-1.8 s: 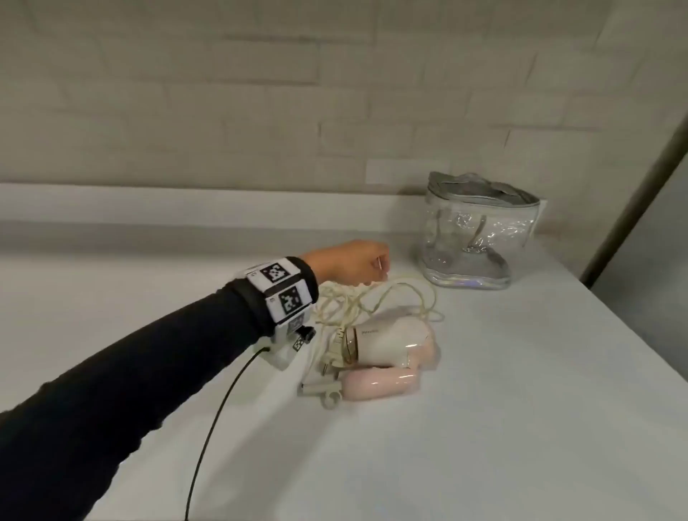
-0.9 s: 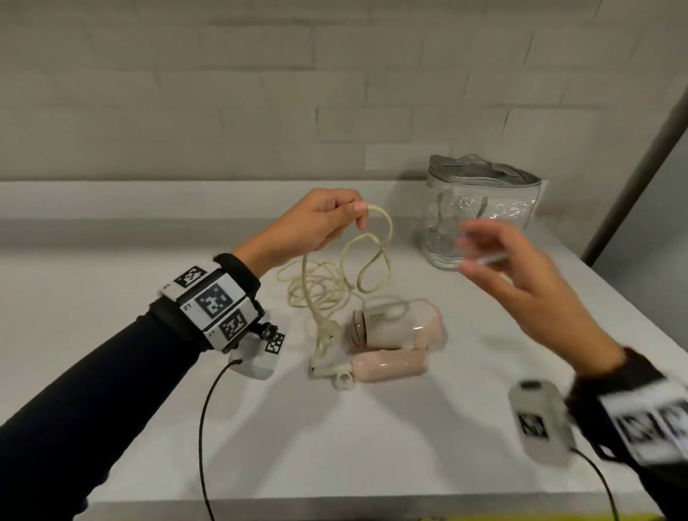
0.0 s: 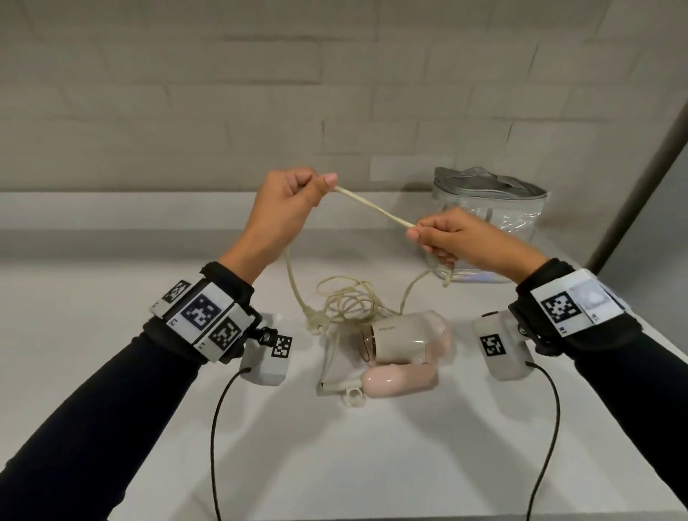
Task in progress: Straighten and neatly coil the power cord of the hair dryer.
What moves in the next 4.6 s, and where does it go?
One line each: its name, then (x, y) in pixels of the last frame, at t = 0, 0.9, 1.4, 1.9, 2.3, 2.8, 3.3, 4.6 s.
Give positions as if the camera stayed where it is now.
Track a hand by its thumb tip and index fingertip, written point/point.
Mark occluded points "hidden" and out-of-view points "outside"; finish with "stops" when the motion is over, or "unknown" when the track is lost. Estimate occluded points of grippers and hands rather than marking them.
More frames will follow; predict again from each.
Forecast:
cream power cord with plug: (358, 263) (343, 255) (336, 259) (331, 227) (356, 240) (366, 283) (348, 293) (382, 283)
left hand: (331, 173)/(309, 202) (317, 132)/(296, 166) (334, 125)/(322, 159) (276, 96)/(262, 133) (300, 116)/(308, 137) (386, 227)/(377, 244) (333, 258)/(326, 282) (368, 236)/(389, 242)
right hand: (407, 232)/(432, 251) (366, 196)/(387, 231) (336, 216)/(332, 189) (383, 224)/(403, 251) (387, 272)/(403, 284) (335, 272)/(331, 266) (364, 256)/(399, 271) (371, 253)/(383, 266)

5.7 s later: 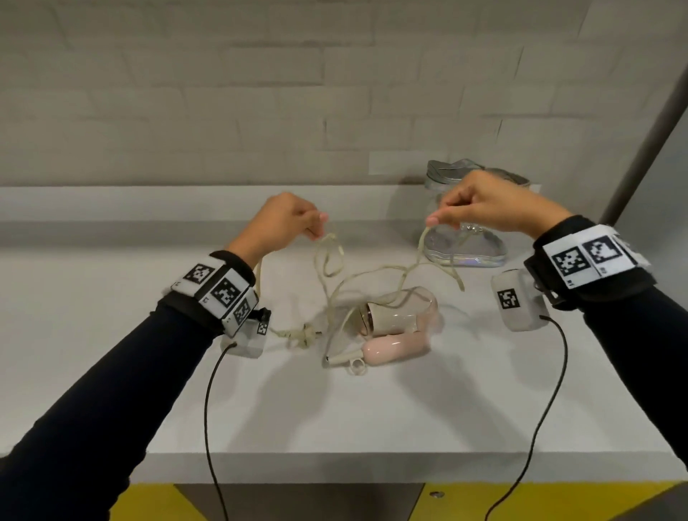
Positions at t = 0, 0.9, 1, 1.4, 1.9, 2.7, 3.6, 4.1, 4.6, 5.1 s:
cream power cord with plug: (349, 274) (319, 241) (317, 239) (334, 281) (330, 275) (336, 259) (305, 238) (298, 247) (335, 266) (340, 269)
pink and white hair dryer: (398, 328) (401, 330) (413, 334) (407, 343) (419, 306) (454, 306) stops
left hand: (324, 216)/(323, 235) (292, 181)/(271, 203) (289, 186)/(273, 212) (321, 200)/(325, 219) (287, 176)/(300, 198) (311, 201)/(319, 219) (295, 158)/(291, 192) (320, 162)/(339, 171) (321, 182)/(331, 178) (333, 196)/(353, 215)
right hand: (425, 223)/(459, 232) (436, 202)/(459, 222) (437, 206)/(433, 221) (390, 365)/(380, 314) (403, 298)/(397, 275) (320, 218)/(319, 206) (316, 232)/(328, 263) (304, 199)/(302, 209) (342, 253)/(342, 258) (343, 204)/(327, 201)

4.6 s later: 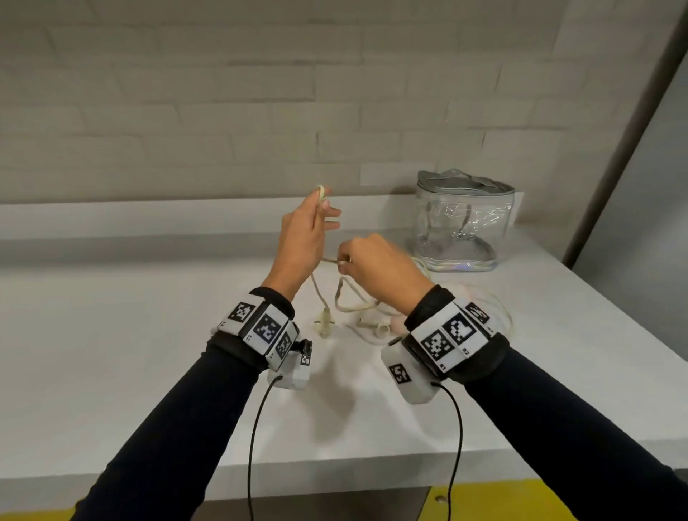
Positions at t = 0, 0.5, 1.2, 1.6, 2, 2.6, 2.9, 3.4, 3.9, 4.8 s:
cream power cord with plug: (337, 274) (343, 276) (336, 263) (332, 241) (313, 250) (340, 276) (330, 276) (304, 249) (369, 267) (321, 242)
left hand: (322, 194)/(331, 189) (335, 206)/(354, 225) (328, 188)/(336, 223) (321, 185)/(357, 185) (315, 209)/(307, 194) (320, 209)/(320, 255) (324, 210)/(352, 239) (312, 198)/(293, 192) (345, 211)/(353, 262) (305, 191)/(352, 199)
right hand: (344, 261)/(344, 267) (346, 213)/(330, 211) (328, 187)/(335, 208) (337, 254)/(338, 248) (333, 295)/(335, 301) (319, 219)/(324, 241) (327, 222)/(321, 240) (354, 334)/(352, 325) (348, 221)/(366, 231) (345, 241)/(340, 264)

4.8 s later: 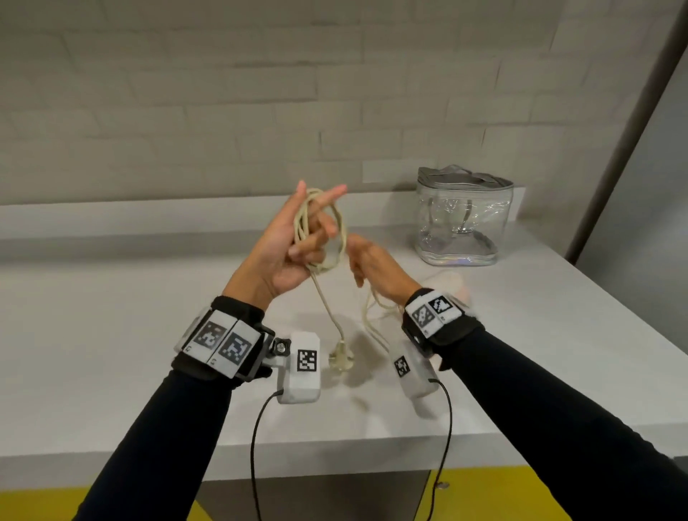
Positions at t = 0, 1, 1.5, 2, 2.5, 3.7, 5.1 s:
cream power cord with plug: (321, 234) (341, 256) (326, 258) (317, 238) (317, 232) (351, 284) (332, 288)
left hand: (305, 185)/(350, 192) (327, 198)/(338, 240) (314, 188)/(325, 241) (292, 194)/(294, 211) (297, 185)/(324, 192) (346, 219)/(358, 267) (346, 258)/(330, 270)
right hand: (345, 233)/(340, 256) (327, 203)/(337, 216) (319, 201)/(330, 214) (350, 277)/(347, 292) (391, 315)/(374, 316) (343, 224)/(356, 263) (331, 314)/(339, 307)

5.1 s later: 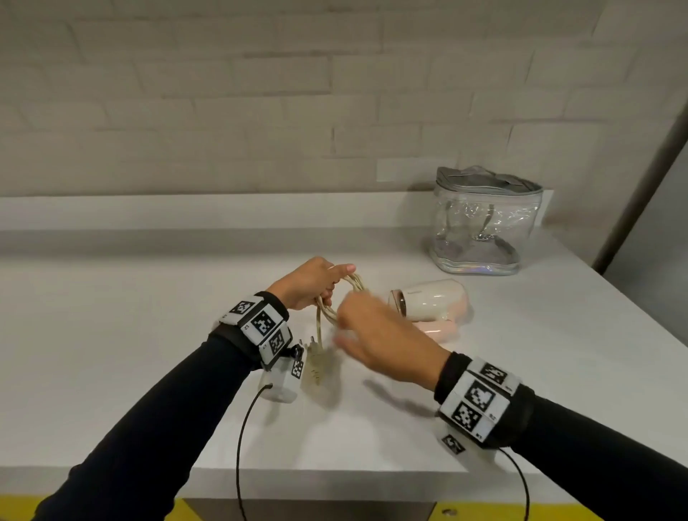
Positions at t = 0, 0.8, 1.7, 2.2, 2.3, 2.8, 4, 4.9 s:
cream power cord with plug: (338, 301) (339, 300) (338, 307) (342, 318) (344, 320) (336, 306) (327, 316) (342, 324)
left hand: (355, 267)/(337, 280) (350, 268)/(330, 280) (335, 270)/(323, 293) (352, 281)/(337, 305) (350, 280)/(355, 302) (331, 285)/(330, 291) (335, 283)/(311, 299) (361, 302)/(345, 312)
right hand: (335, 331)/(344, 323) (320, 358)/(311, 359) (346, 305)/(358, 306) (334, 318)/(331, 278) (338, 317)/(321, 292) (357, 280)/(353, 270) (377, 285)/(381, 278) (336, 309)/(329, 315)

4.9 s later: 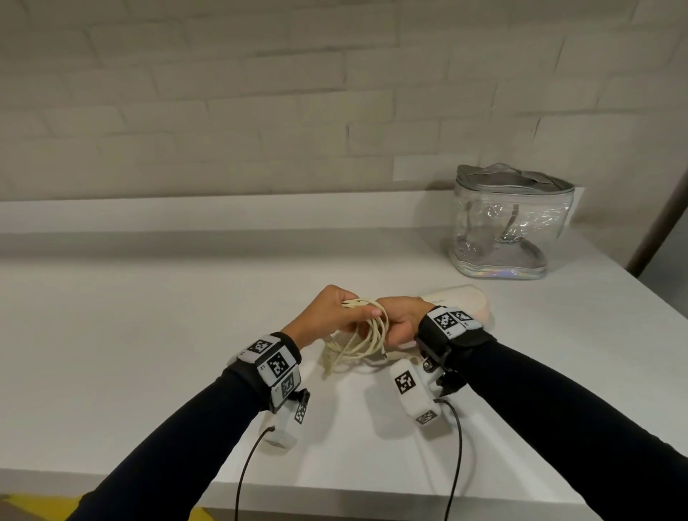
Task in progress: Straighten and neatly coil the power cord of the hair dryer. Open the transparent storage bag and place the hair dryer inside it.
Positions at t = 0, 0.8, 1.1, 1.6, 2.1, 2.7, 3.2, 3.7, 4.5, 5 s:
cream power cord with plug: (358, 333) (337, 318) (338, 321) (356, 335) (364, 337) (346, 328) (354, 327) (359, 331) (342, 337) (342, 337)
pink and white hair dryer: (457, 305) (457, 305) (457, 305) (457, 305) (457, 305) (457, 305) (457, 305) (449, 323) (451, 329) (451, 329)
left hand: (377, 311)/(360, 321) (337, 283)/(328, 304) (345, 287)/(327, 298) (359, 291)/(349, 310) (368, 300)/(354, 319) (329, 300)/(337, 314) (378, 347)/(369, 306) (375, 364)/(375, 317) unknown
right hand: (351, 317)/(345, 323) (360, 302)/(356, 301) (347, 313)/(360, 303) (357, 315)/(345, 303) (366, 296)/(364, 309) (377, 288)/(386, 281) (372, 321)/(376, 319) (436, 342)/(432, 293) unknown

